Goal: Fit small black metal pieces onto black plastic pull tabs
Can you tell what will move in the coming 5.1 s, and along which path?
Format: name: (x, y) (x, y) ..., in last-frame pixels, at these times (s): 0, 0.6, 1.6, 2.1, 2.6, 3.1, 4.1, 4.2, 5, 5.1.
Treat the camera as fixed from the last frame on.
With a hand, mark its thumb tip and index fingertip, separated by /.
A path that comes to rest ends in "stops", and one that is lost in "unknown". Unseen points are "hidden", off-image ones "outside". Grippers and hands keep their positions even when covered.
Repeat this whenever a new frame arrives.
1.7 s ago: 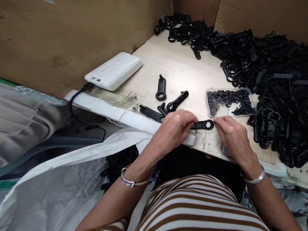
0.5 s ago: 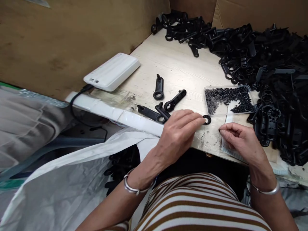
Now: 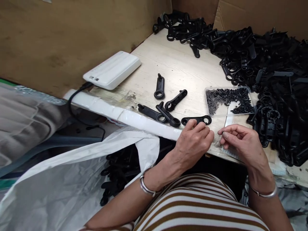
black plastic pull tab: (196, 120) (196, 120) (196, 120) (196, 120) (196, 120) (196, 120) (201, 121) (204, 123) (218, 133) (217, 133)
small black metal piece: (218, 133) (229, 135) (224, 137) (225, 137) (224, 137) (223, 138) (227, 137) (228, 137) (223, 134) (222, 133)
left hand: (210, 133)/(207, 139) (219, 138)/(224, 140) (219, 140)/(225, 137) (222, 141)/(224, 136) (221, 139)/(226, 135) (221, 140)/(225, 137) (192, 125)/(198, 123) (196, 126)/(205, 124) (207, 134)/(217, 134) (207, 135)/(217, 134)
right hand: (222, 133)/(220, 133) (231, 137)/(228, 133) (225, 141)/(224, 140) (227, 140)/(224, 140) (228, 140)/(224, 140) (226, 141)/(222, 141) (231, 141)/(228, 141) (232, 141)/(229, 141) (227, 138)/(224, 139) (226, 138)/(223, 140)

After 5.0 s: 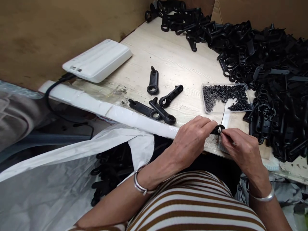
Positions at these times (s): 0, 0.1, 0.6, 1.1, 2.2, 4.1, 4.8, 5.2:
black plastic pull tab: (171, 96) (171, 96) (171, 96) (171, 96) (171, 96) (171, 96) (203, 117) (212, 127)
left hand: (204, 132)/(214, 131) (204, 132)/(214, 131) (205, 131)/(214, 132) (204, 131)/(213, 132) (206, 130)/(215, 122) (150, 94)/(155, 95) (191, 114)/(196, 119) (199, 122)/(206, 128)
right hand: (224, 135)/(221, 137) (223, 135)/(220, 138) (227, 139)/(218, 142) (219, 133)/(217, 136) (224, 130)/(223, 128) unknown

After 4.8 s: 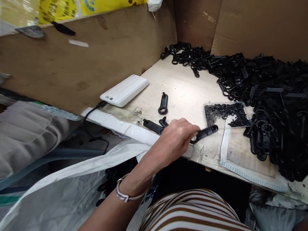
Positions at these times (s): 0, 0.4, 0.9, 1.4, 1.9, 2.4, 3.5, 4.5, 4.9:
black plastic pull tab: (204, 133) (213, 143) (222, 142) (217, 146) (216, 147) (212, 146) (220, 150) stops
black plastic pull tab: (164, 103) (164, 103) (164, 103) (163, 105) (163, 119) (182, 124) hidden (179, 124) (179, 124)
black plastic pull tab: (164, 123) (164, 123) (164, 123) (164, 123) (177, 131) (194, 132) (200, 133) stops
black plastic pull tab: (154, 127) (154, 127) (154, 127) (154, 127) (157, 131) (171, 135) (168, 128) stops
left hand: (193, 132)/(198, 135) (201, 138)/(207, 143) (222, 157)/(218, 151) (153, 102)/(166, 107) (168, 122)/(174, 116) (188, 124)/(189, 121) (212, 114)/(209, 121) (210, 118)/(210, 123) (206, 117)/(213, 122)

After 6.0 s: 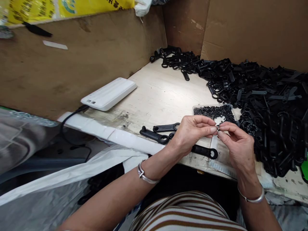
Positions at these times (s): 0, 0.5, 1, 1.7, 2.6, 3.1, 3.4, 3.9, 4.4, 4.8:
small black metal piece: (218, 128) (217, 130) (218, 132) (218, 137) (218, 142) (217, 154) (214, 153) hidden hidden hidden
left hand: (221, 130)/(215, 125) (219, 133)/(216, 129) (217, 135)/(217, 133) (215, 136)/(219, 133) (210, 144)/(217, 139) (198, 156)/(204, 154) stops
right hand: (218, 133)/(219, 131) (219, 133)/(218, 132) (221, 136)/(215, 134) (218, 138)/(218, 137) (219, 141)/(218, 142) (221, 156)/(218, 158) (218, 156)/(215, 159) (214, 159)/(212, 163) (215, 156)/(212, 154) (216, 156)/(213, 155)

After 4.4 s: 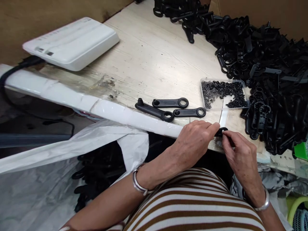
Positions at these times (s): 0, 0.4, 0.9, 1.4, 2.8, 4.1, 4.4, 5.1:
black plastic pull tab: (190, 112) (190, 112) (190, 112) (190, 112) (190, 112) (193, 113) (198, 115) (205, 119)
left hand: (206, 134)/(215, 132) (208, 136)/(214, 133) (207, 135)/(214, 133) (209, 134)/(214, 136) (219, 134)/(223, 133) (186, 113)/(184, 117) (185, 110)/(189, 120) (201, 106)/(200, 114)
right hand: (225, 136)/(221, 134) (225, 135)/(221, 135) (226, 137)/(222, 136) (224, 136)/(222, 143) (224, 131)/(225, 120) unknown

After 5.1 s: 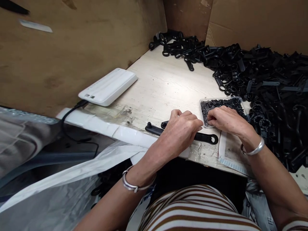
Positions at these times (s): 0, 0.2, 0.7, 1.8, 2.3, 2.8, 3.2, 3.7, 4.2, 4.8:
tiny metal spring: hidden hidden (215, 117) (221, 111) (216, 116) (211, 124) (214, 130) (218, 137) (223, 136) (225, 140)
small black metal piece: hidden hidden hidden hidden hidden hidden hidden hidden (238, 130) (230, 140)
left hand: (199, 125)/(200, 132) (199, 124)/(201, 130) (212, 119)/(217, 120) (218, 111)/(219, 113) (213, 117)/(215, 119) (208, 125)/(211, 130) (206, 136)/(209, 139) (213, 137)/(216, 141) (223, 140)/(224, 139) (225, 143)/(226, 141)
right hand: (212, 121)/(212, 125) (213, 120)/(212, 125) (213, 120)/(214, 126) (221, 110)/(224, 120) (216, 117)/(217, 124) (246, 115)/(241, 117) (236, 115)/(235, 118) (241, 114)/(235, 115) (239, 131)/(236, 128) (229, 143)/(229, 137)

